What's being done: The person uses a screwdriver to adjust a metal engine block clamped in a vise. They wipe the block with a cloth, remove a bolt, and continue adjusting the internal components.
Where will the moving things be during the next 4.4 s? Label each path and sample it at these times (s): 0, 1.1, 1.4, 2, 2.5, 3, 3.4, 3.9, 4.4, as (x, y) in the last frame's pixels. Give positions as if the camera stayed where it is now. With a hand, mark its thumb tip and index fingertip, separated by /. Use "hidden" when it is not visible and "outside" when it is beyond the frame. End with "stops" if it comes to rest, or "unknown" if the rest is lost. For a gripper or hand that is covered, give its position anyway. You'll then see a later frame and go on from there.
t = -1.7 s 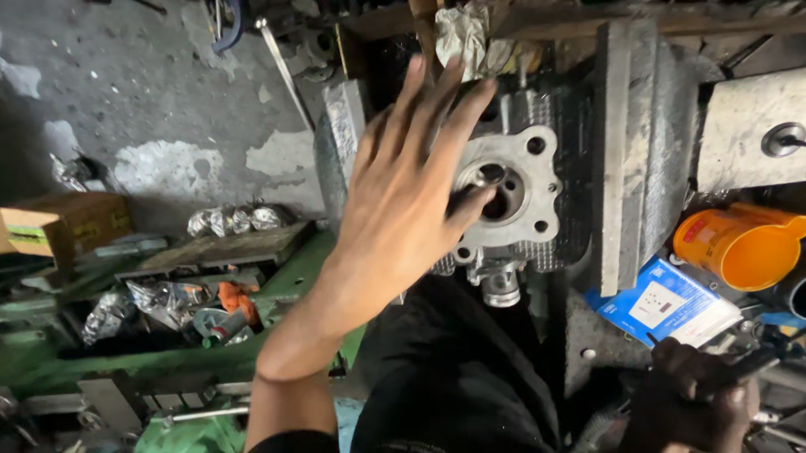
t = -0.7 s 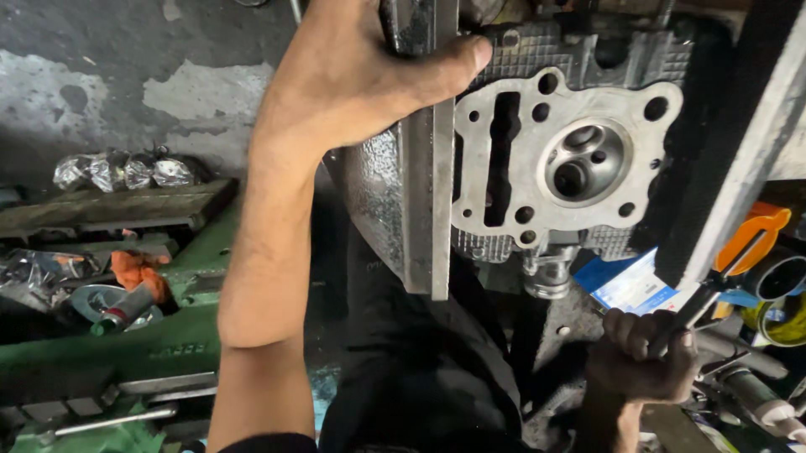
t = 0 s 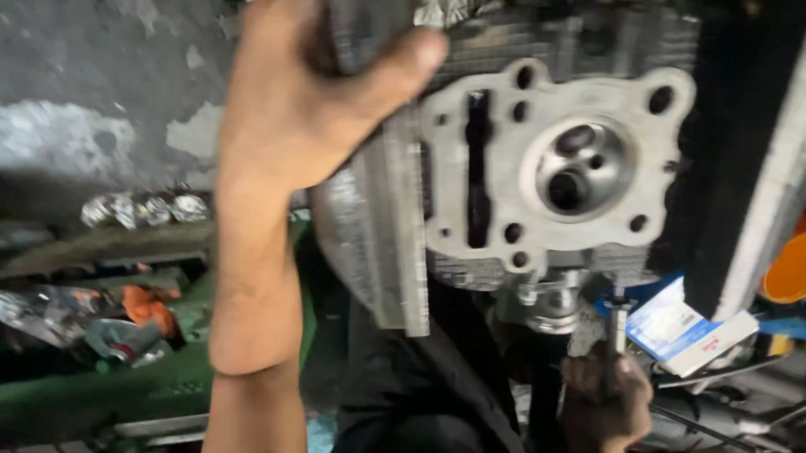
blue-tipped metal tool shaft: (616, 342) (798, 382) outside (529, 330) (552, 285) (609, 214) (595, 239) (509, 176) (510, 201)
thin steel crossbar rod: hidden hidden hidden (446, 407) (513, 344) (735, 223) (683, 284) (415, 299) hidden
left hand: (428, 48)/(401, 1) (570, 170)/outside (462, 23)/outside (263, 35)/outside (296, 81)/outside (306, 88)/outside (327, 104)/outside (305, 57)/outside (296, 13)/outside
right hand: (631, 362)/(609, 380) (790, 428)/(725, 408) outside (521, 356)/(560, 289) (556, 327)/(582, 249) (596, 260)/(623, 228) (608, 322)/(628, 239) (487, 277)/(486, 161) (628, 172)/(566, 148)

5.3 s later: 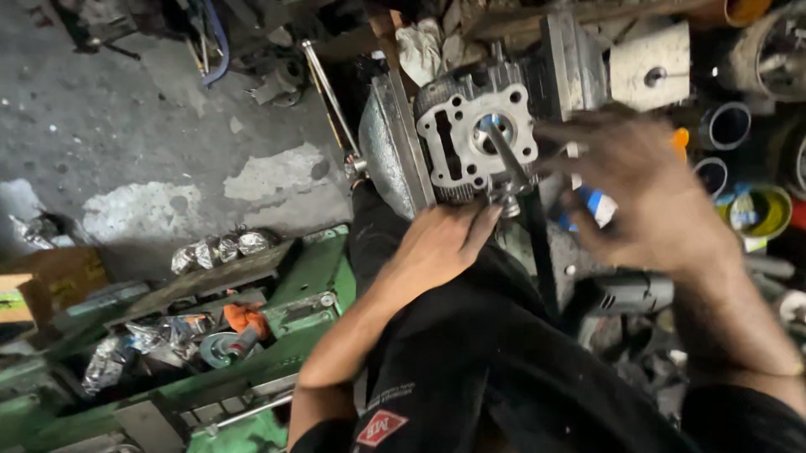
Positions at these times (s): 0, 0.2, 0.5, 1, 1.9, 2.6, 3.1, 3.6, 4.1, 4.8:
blue-tipped metal tool shaft: (506, 156) (509, 138) (499, 137) (496, 134) (492, 128) (502, 167) (495, 129) (496, 136) (496, 144) (492, 145)
thin steel crossbar rod: hidden (484, 205) hidden hidden hidden (526, 176) (563, 169) (599, 163) (550, 147) (533, 157)
left hand: (496, 213)/(486, 211) (457, 213)/(450, 221) (461, 219)/(470, 217) (712, 185)/(706, 167) (454, 192)/(456, 191) (616, 136)/(565, 134) (462, 200)/(468, 178) (688, 199)/(683, 166) (489, 188)/(454, 187) (631, 154)/(648, 139)
right hand: (574, 196)/(552, 165) (537, 204)/(529, 153) (522, 205)/(533, 195) (531, 151)/(526, 155) (499, 191)/(520, 171) (568, 186)/(553, 171) (501, 193)/(513, 194) (537, 176)/(531, 188) (560, 179)/(561, 137) (529, 197)/(535, 183)

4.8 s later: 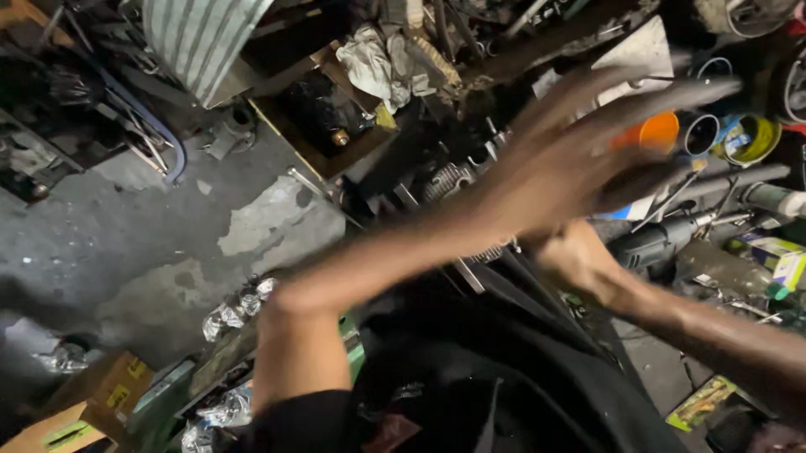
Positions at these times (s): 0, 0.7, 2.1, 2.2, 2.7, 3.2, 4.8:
blue-tipped metal tool shaft: (486, 184) (481, 193) (649, 213) (677, 222) (488, 298) (494, 216) (788, 225)
thin steel crossbar rod: (542, 194) (528, 211) (751, 263) (691, 269) (532, 286) (662, 281) (768, 194)
green and white carton: (781, 267) hidden hidden hidden hidden hidden outside
left hand: (660, 192)/(674, 167) (514, 234)/(481, 230) (449, 142)/(451, 137) (431, 229)/(443, 225) (531, 333)/(557, 313) (631, 308)/(638, 284) (758, 303)/outside
right hand: (550, 218)/(552, 205) (550, 246)/(546, 194) (685, 293)/(669, 283) (670, 272)/(671, 259) (600, 334)/(634, 292) (680, 325)/(680, 311) outside

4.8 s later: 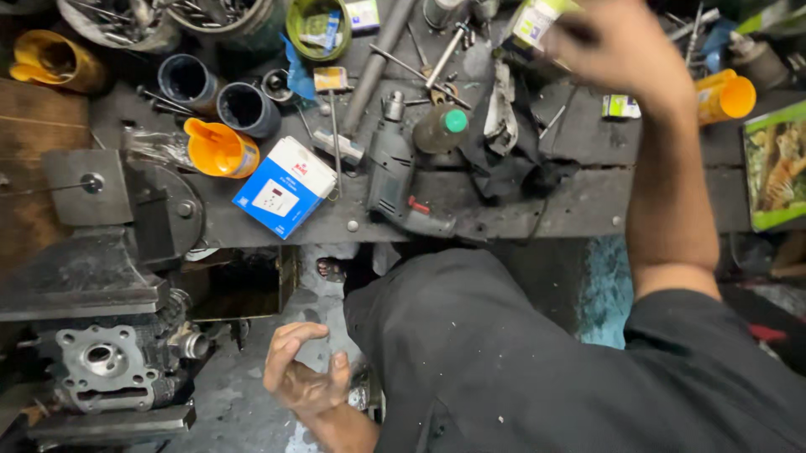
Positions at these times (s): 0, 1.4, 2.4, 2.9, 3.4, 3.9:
black and gray cloth: (510, 138) (384, 274) (379, 284) (282, 242) (272, 246) (293, 263)
green and white carton: (539, 28) (526, 101) stops
left hand: (342, 347)/(288, 342) (325, 416)/(298, 395) outside (305, 373)/(314, 336) (287, 397)/(293, 373) (309, 389)/(313, 369)
right hand: (557, 48)/(554, 33) (374, 341)/(349, 308) (391, 363)/(380, 335) (218, 382)/(190, 385) (149, 418)/(115, 420) outside

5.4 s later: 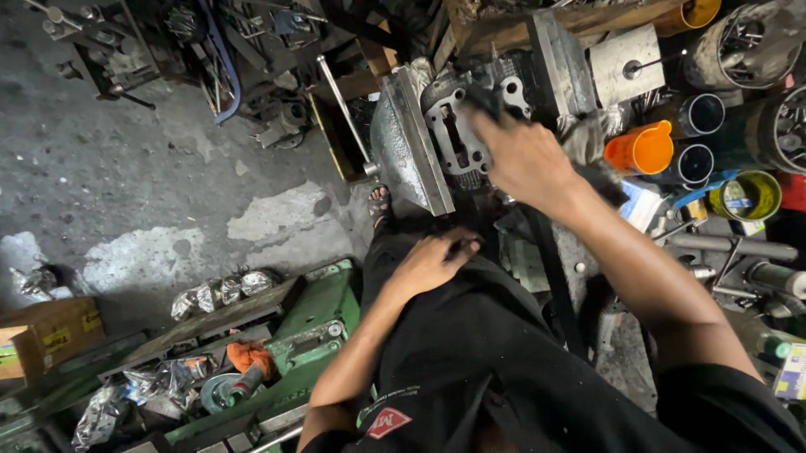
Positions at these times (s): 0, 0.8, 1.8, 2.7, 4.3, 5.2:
black and gray cloth: (494, 111) (557, 161) (491, 256) (588, 293) (673, 329) (673, 329)
steel vise handle: (345, 113) (345, 113) (345, 113) (345, 113) (363, 90) (365, 144)
left hand: (476, 249)/(476, 241) (456, 247)/(456, 238) (441, 238)/(457, 229) (604, 356)/(588, 330) (369, 178)/(339, 151) (386, 141)/(371, 128)
right hand: (507, 155)/(476, 106) (487, 152)/(459, 86) (525, 250)/(490, 225) (642, 316)/(632, 303) (572, 223)/(572, 191) (509, 166)/(494, 140)

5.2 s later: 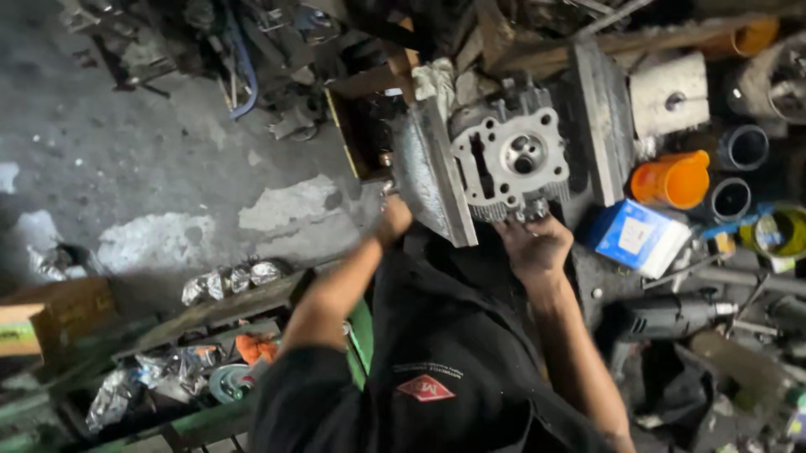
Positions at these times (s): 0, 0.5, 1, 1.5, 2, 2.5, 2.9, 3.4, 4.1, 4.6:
metal engine cylinder head: (513, 157) (507, 158) (485, 137) (493, 136) (491, 135) (490, 137) (481, 132) (483, 150) (539, 299) (501, 287)
steel vise handle: (389, 195) (369, 255) (370, 199) (413, 239) (362, 134) (392, 210) (384, 220) (328, 151) (365, 159) (365, 159)
left hand: (405, 170)/(391, 156) (399, 263)/(358, 171) (392, 173)/(402, 168) (417, 258)/(415, 227) (375, 88)/(344, 47) (410, 234)/(417, 220) (377, 258)/(329, 202) (331, 159)/(324, 146) (511, 233)/(532, 228) (470, 256)/(487, 239)
right hand: (536, 225)/(522, 195) (531, 227)/(514, 195) (518, 206)/(513, 188) (523, 207)/(516, 184) (519, 205)/(510, 189) (515, 206)/(509, 195) (511, 207)/(509, 199) (515, 228)/(516, 227) (616, 322)/(585, 295) (623, 240)/(559, 253)

